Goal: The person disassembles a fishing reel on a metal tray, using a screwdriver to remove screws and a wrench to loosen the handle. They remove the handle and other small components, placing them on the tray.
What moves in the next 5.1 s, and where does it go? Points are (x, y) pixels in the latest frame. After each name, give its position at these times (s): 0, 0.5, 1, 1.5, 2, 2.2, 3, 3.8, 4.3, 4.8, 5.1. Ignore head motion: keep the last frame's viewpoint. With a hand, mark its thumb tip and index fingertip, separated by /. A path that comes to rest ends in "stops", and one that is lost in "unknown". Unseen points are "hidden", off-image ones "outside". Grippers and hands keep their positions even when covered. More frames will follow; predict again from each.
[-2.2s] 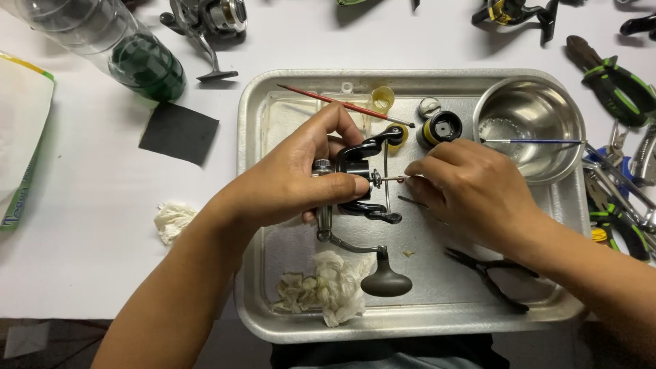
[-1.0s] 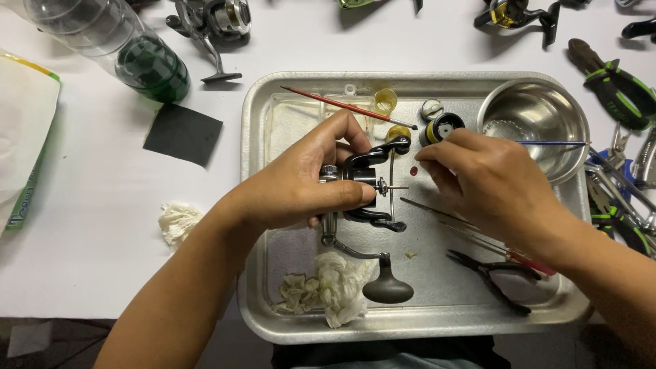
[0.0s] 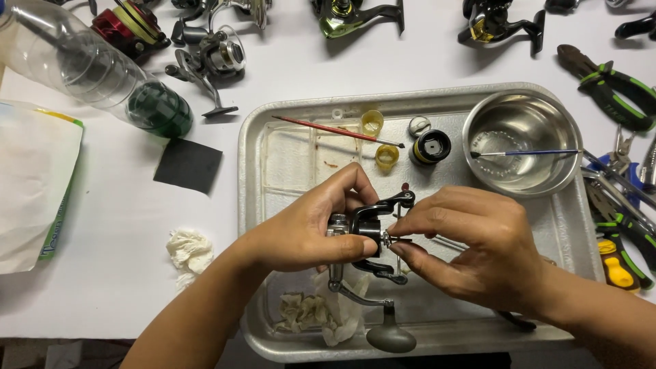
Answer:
black spinning fishing reel: (366, 236) (371, 240) (375, 242) (375, 241) (372, 242) (375, 242) (373, 242) (357, 222) (347, 211) stops
small metal ratchet gear: (385, 239) (389, 242) (391, 246) (392, 245) (391, 246) (394, 246) (393, 245) (375, 227) (366, 214) stops
left hand: (374, 245)/(370, 211) (379, 251)/(375, 215) (378, 255)/(377, 218) (384, 250)/(376, 219) (379, 252)/(377, 216) (384, 254)/(379, 221) (381, 252)/(379, 220) (364, 230)/(361, 198) (353, 219)/(350, 187) (353, 223)/(354, 187) (355, 224)/(354, 188)
right hand: (390, 242)/(393, 233) (391, 245)/(401, 238) (398, 250)/(404, 245) (397, 249)/(404, 241) (393, 249)/(403, 245) (397, 250)/(405, 245) (397, 248)/(406, 246) (415, 221)/(429, 234) (416, 180)/(420, 187) (422, 182)/(422, 190) (420, 183)/(412, 185)

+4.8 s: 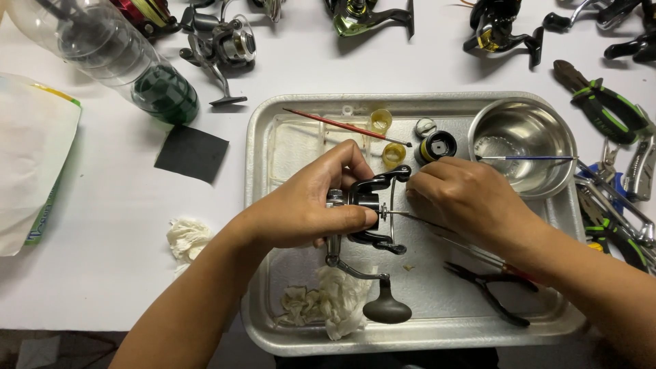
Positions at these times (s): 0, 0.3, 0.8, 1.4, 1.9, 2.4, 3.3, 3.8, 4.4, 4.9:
black spinning fishing reel: (365, 208) (365, 208) (365, 208) (366, 209) (365, 207) (364, 209) (367, 211) (384, 221) (389, 230) (386, 229)
small metal ratchet gear: (383, 211) (383, 211) (384, 212) (384, 213) (384, 211) (384, 212) (388, 214) (404, 224) (410, 236) (411, 235)
left hand: (371, 217)/(369, 183) (372, 218)/(368, 184) (372, 217)/(370, 184) (372, 217)/(369, 186) (371, 217)/(369, 182) (372, 218)/(369, 186) (374, 222)/(372, 185) (392, 241)/(388, 197) (403, 259)/(392, 208) (400, 258)/(389, 207)
right hand: (428, 184)/(428, 191) (426, 184)/(418, 186) (413, 188)/(414, 177) (414, 187)/(414, 182) (414, 190)/(419, 186) (415, 188)/(412, 182) (476, 172)/(465, 166) (414, 243)/(408, 217) (408, 248)/(408, 226) (409, 244)/(409, 227)

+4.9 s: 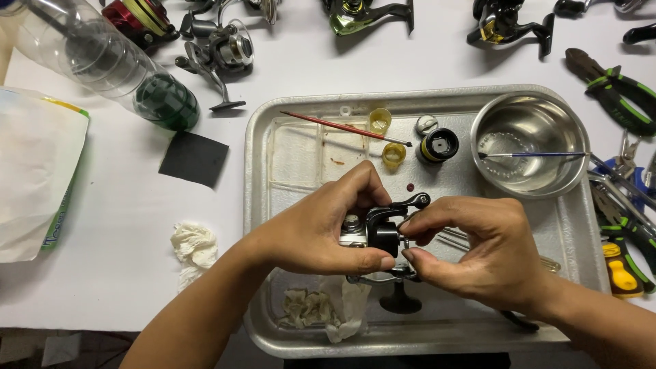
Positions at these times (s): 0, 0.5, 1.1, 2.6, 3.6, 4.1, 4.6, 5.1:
black spinning fishing reel: (379, 235) (379, 234) (363, 220) (350, 214) (370, 231) (374, 236) (372, 235) (357, 217)
small metal ratchet gear: (406, 240) (407, 240) (422, 222) (409, 191) (410, 181) stops
left hand: (392, 264)/(383, 212) (391, 261)/(382, 211) (377, 240)/(368, 197) (359, 232)/(353, 185) (381, 252)/(374, 211) (386, 258)/(378, 215) (382, 257)/(376, 213) (366, 234)/(363, 193)
right hand: (405, 248)/(404, 231) (406, 248)/(406, 229) (422, 233)/(418, 214) (409, 194)/(413, 193) (401, 248)/(405, 234) (390, 251)/(398, 233) (392, 248)/(403, 237) (439, 212)/(436, 204)

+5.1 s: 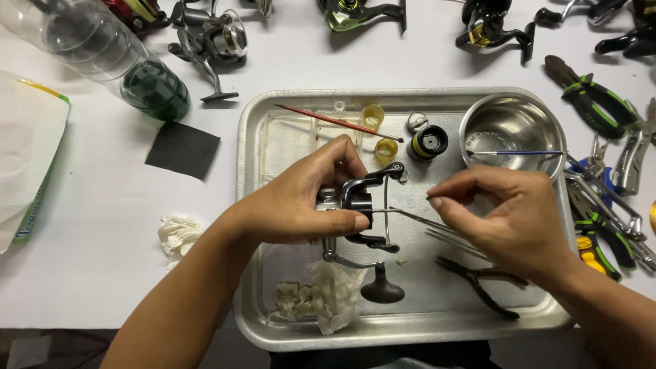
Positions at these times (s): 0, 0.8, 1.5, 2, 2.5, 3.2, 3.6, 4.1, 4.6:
black spinning fishing reel: (356, 206) (349, 208) (380, 201) (388, 219) (386, 224) (327, 173) (274, 222) (311, 249) (327, 269)
long red-handled screwdriver: (446, 229) (446, 229) (446, 229) (446, 229) (446, 229) (446, 229) (476, 241) (490, 224) (482, 287)
left hand: (365, 222)/(361, 183) (359, 227)/(356, 183) (367, 221)/(381, 167) (384, 253)/(365, 201) (381, 258)/(365, 203) (319, 187)/(322, 119) (262, 234)/(277, 171) (306, 253)/(320, 201) (326, 245)/(329, 235)
right hand: (433, 203)/(430, 196) (403, 180)/(422, 185) (458, 176)/(436, 191) (454, 193)/(435, 192) (450, 196)/(433, 189) (507, 203)/(503, 189) (511, 257)/(518, 242) (534, 248)/(529, 234) (556, 315)/(526, 292)

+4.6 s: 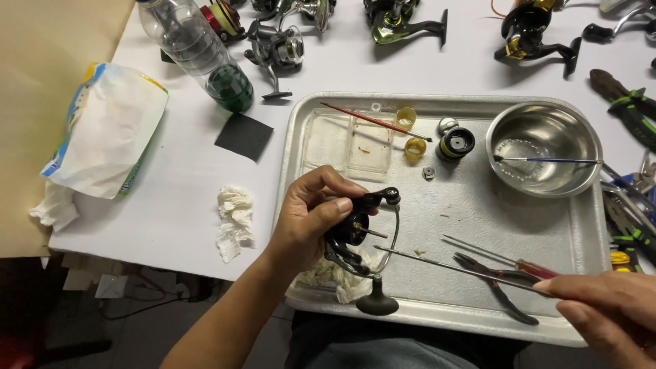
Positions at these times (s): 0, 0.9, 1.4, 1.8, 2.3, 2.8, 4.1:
black spinning fishing reel: (348, 225) (362, 227) (369, 240) (361, 223) (357, 211) (361, 211) (363, 216)
long red-handled screwdriver: (497, 279) (491, 273) (486, 282) (479, 274) (484, 255) (487, 249) (480, 257)
left hand: (349, 205)/(353, 199) (363, 209)/(366, 204) (368, 230)/(375, 229) (359, 204)/(365, 203) (350, 195)/(351, 196) (357, 193)/(357, 194) (360, 194)/(357, 198)
right hand: (567, 308)/(539, 285) (543, 298)/(520, 276) (517, 288)/(484, 295) (533, 311)/(495, 263) (553, 288)/(514, 248) (513, 264)/(520, 249) (525, 295)/(489, 244)

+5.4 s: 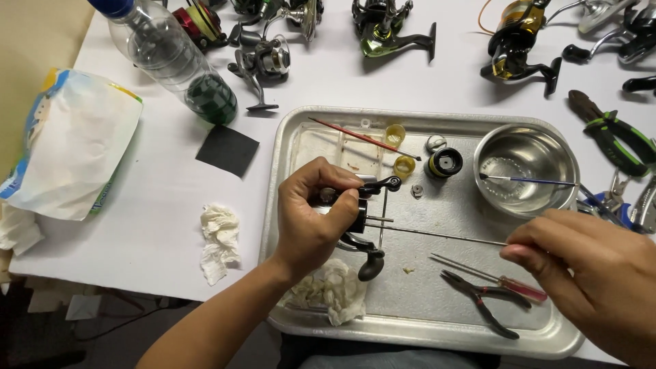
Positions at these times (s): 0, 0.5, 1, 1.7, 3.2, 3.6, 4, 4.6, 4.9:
black spinning fishing reel: (354, 215) (356, 209) (365, 210) (360, 200) (354, 193) (310, 185) (304, 201) (311, 204) (293, 192)
long red-handled screwdriver: (482, 241) (485, 234) (491, 234) (483, 226) (463, 215) (462, 240) (442, 244) (418, 240) (418, 240)
left hand: (355, 192)/(353, 194) (354, 187)/(357, 187) (364, 188)/(366, 190) (357, 181)/(357, 180) (349, 177)/(349, 176) (297, 161)/(299, 157) (294, 181)/(294, 177) (300, 183)/(299, 175) (275, 172)/(290, 162)
right hand: (509, 248)/(514, 257) (516, 241)/(524, 253) (518, 241)/(525, 246) (510, 236)/(510, 230) (476, 219)/(488, 220) (468, 248)/(473, 241) (451, 248)/(456, 243) (413, 250)/(417, 236) (431, 241)/(435, 231)

